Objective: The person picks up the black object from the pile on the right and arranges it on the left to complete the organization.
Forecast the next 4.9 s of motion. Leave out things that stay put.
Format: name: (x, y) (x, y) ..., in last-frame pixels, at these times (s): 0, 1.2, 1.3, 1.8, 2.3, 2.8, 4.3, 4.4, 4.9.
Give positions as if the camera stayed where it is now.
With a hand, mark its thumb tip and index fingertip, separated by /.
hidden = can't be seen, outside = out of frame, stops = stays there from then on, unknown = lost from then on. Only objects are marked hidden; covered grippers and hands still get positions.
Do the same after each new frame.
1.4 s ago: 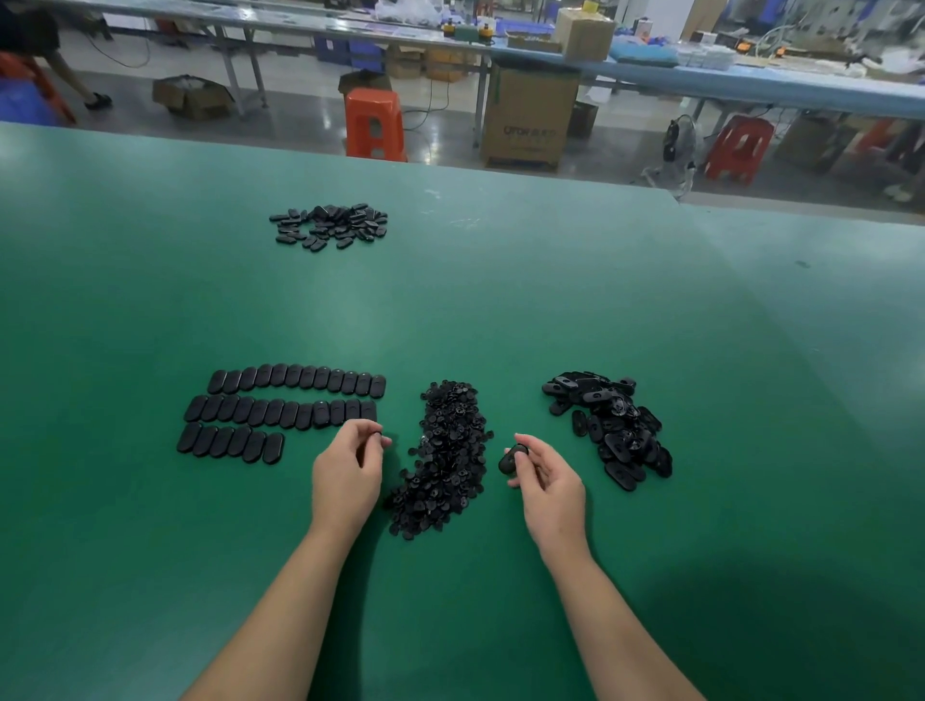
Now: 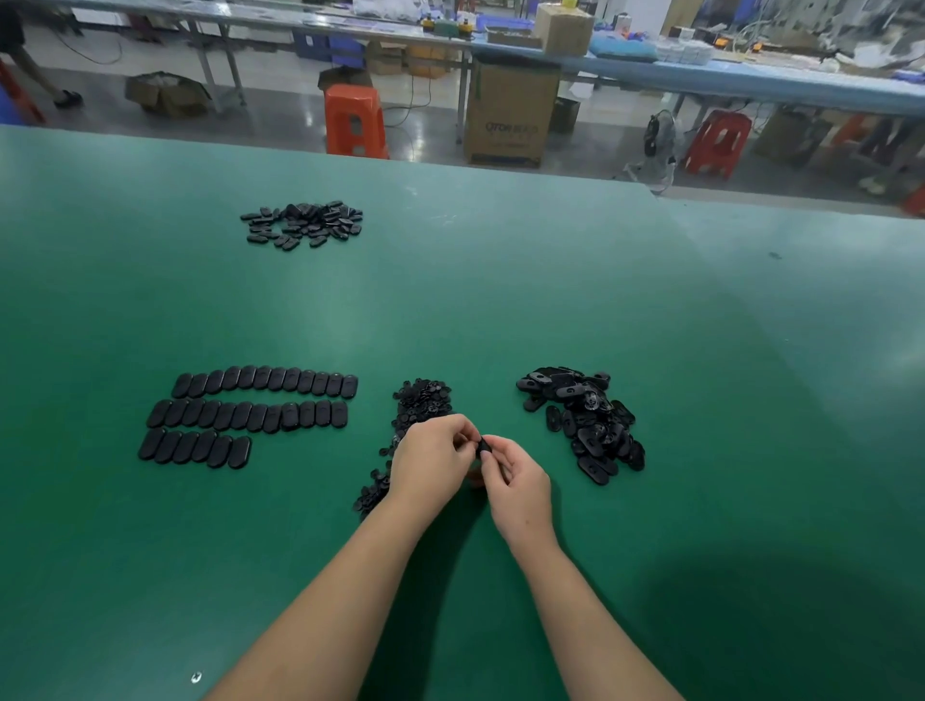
black oval plastic shell: (484, 451) (491, 448) (492, 448) (497, 445) (479, 447) (294, 465) (256, 453) stops
left hand: (468, 443)/(476, 445) (479, 450)/(476, 452) (478, 449)/(476, 452) (482, 444)/(485, 447) (469, 443)/(468, 434) (301, 466)/(285, 459) (383, 447)/(386, 443) (381, 448)/(383, 446) (374, 441)/(375, 447)
right hand: (485, 457)/(476, 443) (492, 453)/(481, 447) (491, 454)/(480, 447) (497, 451)/(490, 443) (494, 448)/(487, 437) (494, 450)/(483, 448) (483, 459)/(471, 458) (470, 464)/(461, 462) (591, 480)/(589, 470)

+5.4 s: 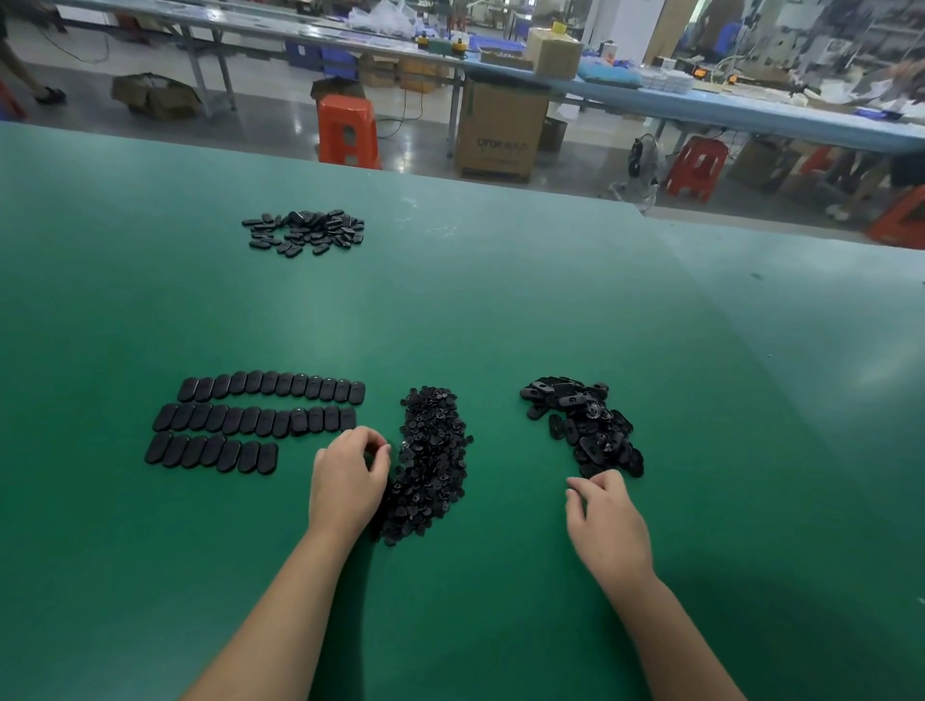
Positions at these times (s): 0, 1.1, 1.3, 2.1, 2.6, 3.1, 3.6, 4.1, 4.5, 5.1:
black oval plastic shell: hidden (513, 467) (515, 467) (500, 447) (483, 453) (482, 452) (488, 455) (486, 452) (484, 448) (492, 453)
black oval plastic shell: hidden (515, 454) (517, 454) (527, 455) stops
small black plastic insert: (387, 445) (382, 440) (382, 441) (383, 442) (386, 435) (468, 440) (482, 447) hidden hidden hidden
left hand: (383, 446)/(383, 454) (378, 443)/(378, 448) (378, 445)/(378, 449) (380, 451)/(384, 441) (381, 441)/(388, 431) (462, 444)/(470, 444) (476, 450)/(480, 450) (473, 450)/(482, 452) (479, 450)/(480, 433) (484, 453)/(484, 457)
right hand: (576, 489)/(575, 480) (520, 469)/(523, 456) (523, 471)/(529, 465) (497, 457)/(492, 453) (486, 466)/(480, 449) (484, 466)/(484, 456) (487, 466)/(483, 456) (484, 464)/(483, 455) (492, 460)/(487, 449) (495, 455)/(486, 453)

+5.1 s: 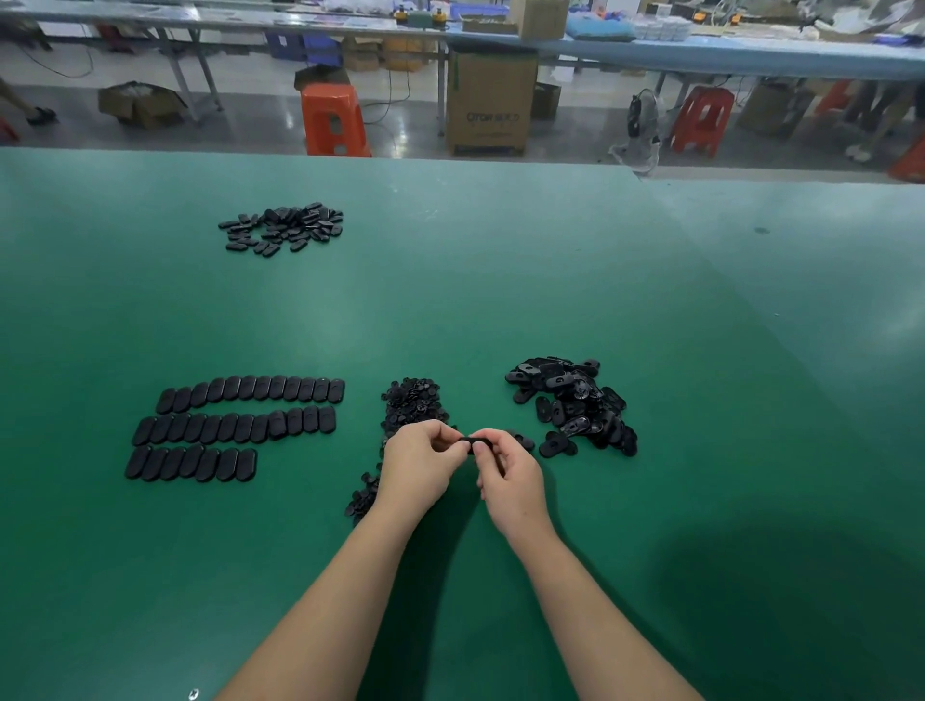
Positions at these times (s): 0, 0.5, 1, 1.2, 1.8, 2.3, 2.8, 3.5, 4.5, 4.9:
black oval plastic shell: (474, 442) (477, 445) (476, 447) (476, 446) (472, 444) (481, 444) (463, 436) (292, 461) (264, 460) (264, 460)
small black plastic insert: hidden hidden hidden hidden hidden hidden hidden hidden (369, 472) (364, 444)
left hand: (466, 443)/(465, 448) (466, 444)/(465, 449) (462, 446)/(466, 450) (461, 448)/(465, 450) (461, 450)/(463, 453) (462, 448)/(470, 447) (453, 438)/(454, 424) (283, 471)/(285, 462) (365, 469)/(369, 470) (358, 445)/(357, 449)
right hand: (477, 445)/(468, 442) (475, 446)/(467, 441) (472, 450)/(463, 444) (473, 450)/(465, 444) (473, 451)/(462, 444) (477, 447)/(471, 444) (481, 441)/(474, 433) (480, 447)/(468, 453) (479, 450)/(465, 459) (477, 451)/(463, 460)

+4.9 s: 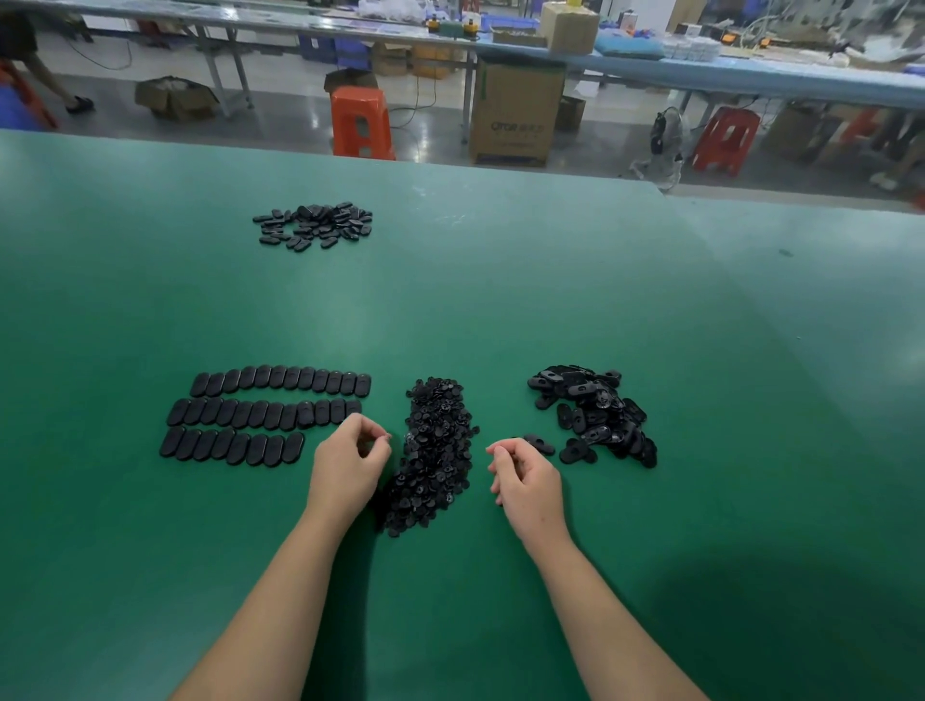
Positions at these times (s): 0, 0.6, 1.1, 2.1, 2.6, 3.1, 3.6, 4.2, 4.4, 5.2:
black oval plastic shell: hidden hidden (528, 443) (500, 441) (494, 449) (495, 447) (495, 445) stops
small black plastic insert: (389, 438) (390, 434) (388, 432) (390, 431) (389, 434) (434, 423) (478, 437) (487, 443) hidden hidden
left hand: (383, 439)/(383, 443) (384, 435)/(388, 433) (380, 437)/(387, 432) (380, 434)/(387, 430) (376, 438)/(384, 431) (431, 428)/(434, 423) (471, 442)/(476, 441) (482, 449)/(488, 449) (482, 446)/(489, 446) (485, 453)/(496, 441)
right hand: (499, 452)/(485, 461) (512, 445)/(503, 440) (547, 444)/(551, 433) (500, 450)/(492, 444) (495, 458)/(489, 451) (493, 453)/(487, 447) (500, 455)/(492, 440) (495, 457)/(487, 440) (495, 455)/(486, 437) (499, 451)/(494, 445)

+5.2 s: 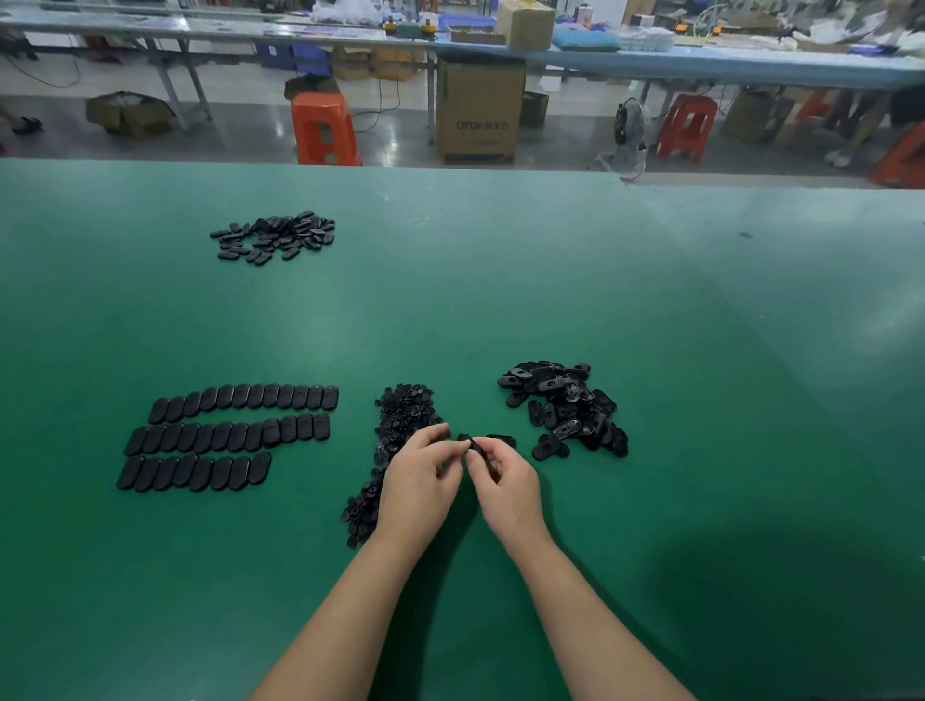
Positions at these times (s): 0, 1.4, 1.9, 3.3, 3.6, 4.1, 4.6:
black oval plastic shell: (471, 445) (473, 452) (476, 450) (275, 466) stops
left hand: (456, 457)/(466, 444) (456, 453)/(459, 457) (461, 453)/(468, 458) (279, 474)/(271, 461) (324, 460)/(331, 450) (364, 436)/(371, 441) (375, 446)/(380, 446)
right hand: (471, 453)/(466, 448) (472, 457)/(465, 453) (473, 452)/(468, 453) (473, 455)/(463, 457) (472, 456)/(462, 458) (469, 457)/(459, 459) (496, 440)/(495, 421)

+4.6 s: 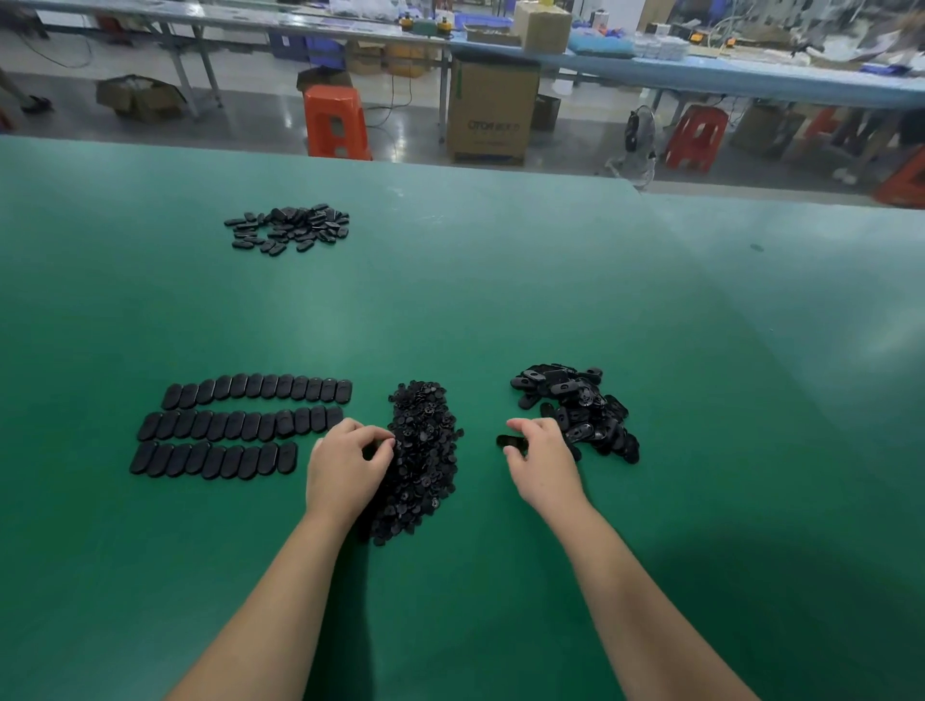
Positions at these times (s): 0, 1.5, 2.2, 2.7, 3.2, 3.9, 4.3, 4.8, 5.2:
black oval plastic shell: (512, 442) (494, 446) (492, 447) (488, 444) (486, 446) (488, 446) (495, 450) (495, 450) (505, 448)
small black plastic insert: (393, 439) (388, 436) (387, 434) (402, 427) (476, 439) hidden hidden hidden hidden
left hand: (389, 440)/(394, 441) (383, 439)/(386, 441) (381, 442)/(383, 428) (395, 430)/(405, 428) (472, 445)/(479, 438) (484, 447)/(477, 434) (483, 453)/(486, 455) (485, 453)/(484, 458) (488, 448)/(494, 451)
right hand: (510, 440)/(509, 421) (499, 456)/(489, 437) (500, 457)/(487, 439) (500, 459)/(489, 438) (493, 461)/(485, 446) (498, 461)/(489, 447) (496, 454)/(490, 451) (494, 453)/(487, 452) (501, 448)/(495, 450)

